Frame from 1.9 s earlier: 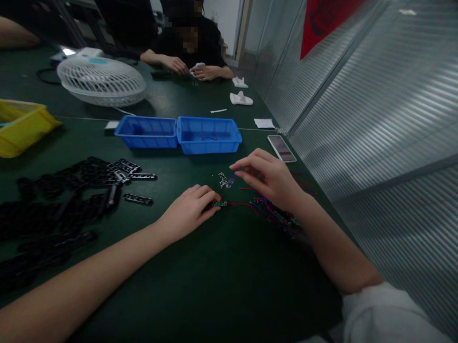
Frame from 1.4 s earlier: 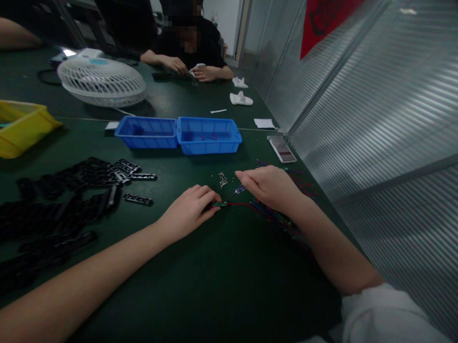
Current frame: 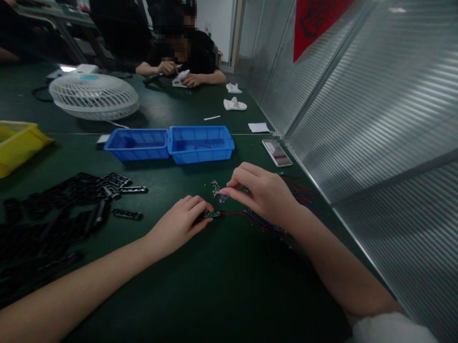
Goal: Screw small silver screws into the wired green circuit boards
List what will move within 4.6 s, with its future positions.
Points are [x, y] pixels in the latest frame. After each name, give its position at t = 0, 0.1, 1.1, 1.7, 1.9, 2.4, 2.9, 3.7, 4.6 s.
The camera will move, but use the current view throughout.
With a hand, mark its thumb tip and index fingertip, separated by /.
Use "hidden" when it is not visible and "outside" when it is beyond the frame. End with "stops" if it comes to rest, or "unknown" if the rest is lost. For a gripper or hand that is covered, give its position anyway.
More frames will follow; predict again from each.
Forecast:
small screwdriver with translucent purple handle: [225, 198] [230, 197] [220, 194] [223, 190] [224, 191] [225, 187] [226, 191] [228, 196] [219, 210]
right hand: [225, 190]/[232, 189] [226, 184]/[236, 186] [219, 193]/[218, 183] [231, 185]/[221, 179] [231, 185]/[227, 180] [237, 184]/[229, 179] [237, 186]/[233, 183] [232, 187]/[240, 187] [217, 202]/[228, 202]

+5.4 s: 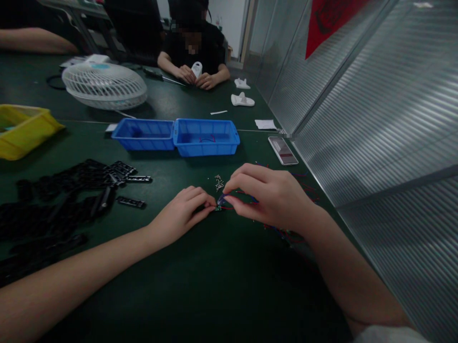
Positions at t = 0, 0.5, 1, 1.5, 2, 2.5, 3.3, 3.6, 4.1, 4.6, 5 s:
small screwdriver with translucent purple handle: [223, 200] [224, 199] [225, 198] [224, 197] [224, 196] [225, 195] [226, 196] [228, 190] [223, 188] [226, 191] [227, 199]
right hand: [231, 198]/[227, 193] [230, 198]/[230, 190] [228, 191]/[237, 188] [224, 192]/[238, 189] [233, 194]/[227, 189] [228, 188]/[236, 185] [229, 186]/[238, 190] [233, 185]/[229, 183] [233, 182]/[224, 179] [230, 182]/[234, 181] [226, 184]/[241, 193]

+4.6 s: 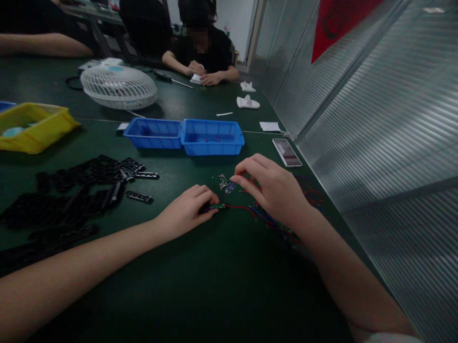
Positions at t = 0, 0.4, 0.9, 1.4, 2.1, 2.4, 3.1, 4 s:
small screwdriver with translucent purple handle: [231, 188] [232, 196] [225, 198] [227, 199] [227, 199] [220, 180] [222, 190] [230, 192]
right hand: [235, 179]/[239, 179] [232, 181]/[246, 191] [222, 188]/[234, 181] [231, 195]/[236, 190] [226, 189]/[241, 192] [237, 190]/[229, 183] [233, 188]/[230, 183] [235, 190]/[225, 185]

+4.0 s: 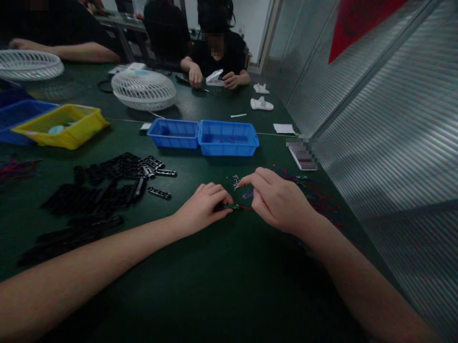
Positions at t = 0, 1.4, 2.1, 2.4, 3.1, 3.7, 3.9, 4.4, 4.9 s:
small screwdriver with translucent purple handle: [248, 193] [251, 196] [241, 187] [245, 188] [251, 195] [240, 192] [239, 190] [244, 192] [248, 195]
right hand: [254, 191]/[243, 186] [250, 183]/[264, 192] [252, 188]/[243, 178] [256, 186]/[249, 179] [253, 180]/[265, 192] [247, 191]/[241, 184] [251, 190]/[241, 181] [248, 187]/[252, 182] [250, 185]/[260, 192]

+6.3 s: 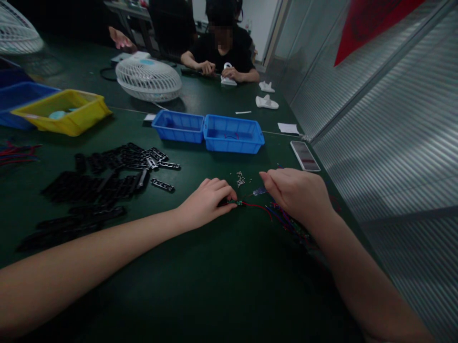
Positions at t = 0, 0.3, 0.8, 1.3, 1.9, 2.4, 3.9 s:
small screwdriver with translucent purple handle: [260, 191] [257, 188] [252, 186] [257, 188] [256, 188] [250, 183] [341, 132]
right hand: [263, 176]/[274, 186] [264, 184]/[259, 181] [259, 183]/[256, 179] [262, 178]/[267, 179] [260, 184]/[253, 180] [261, 183]/[254, 178] [344, 130]/[330, 131]

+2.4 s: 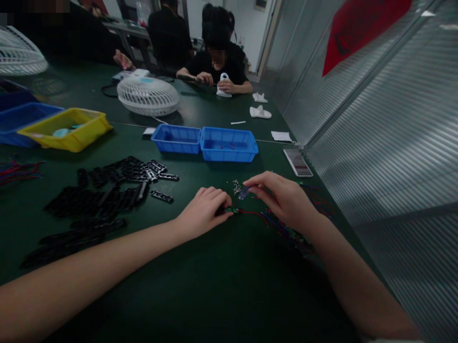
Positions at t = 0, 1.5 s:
small screwdriver with translucent purple handle: [244, 192] [325, 142]
left hand: [231, 214]/[229, 208] [229, 215]/[234, 216]
right hand: [253, 193]/[247, 187] [327, 141]/[315, 141]

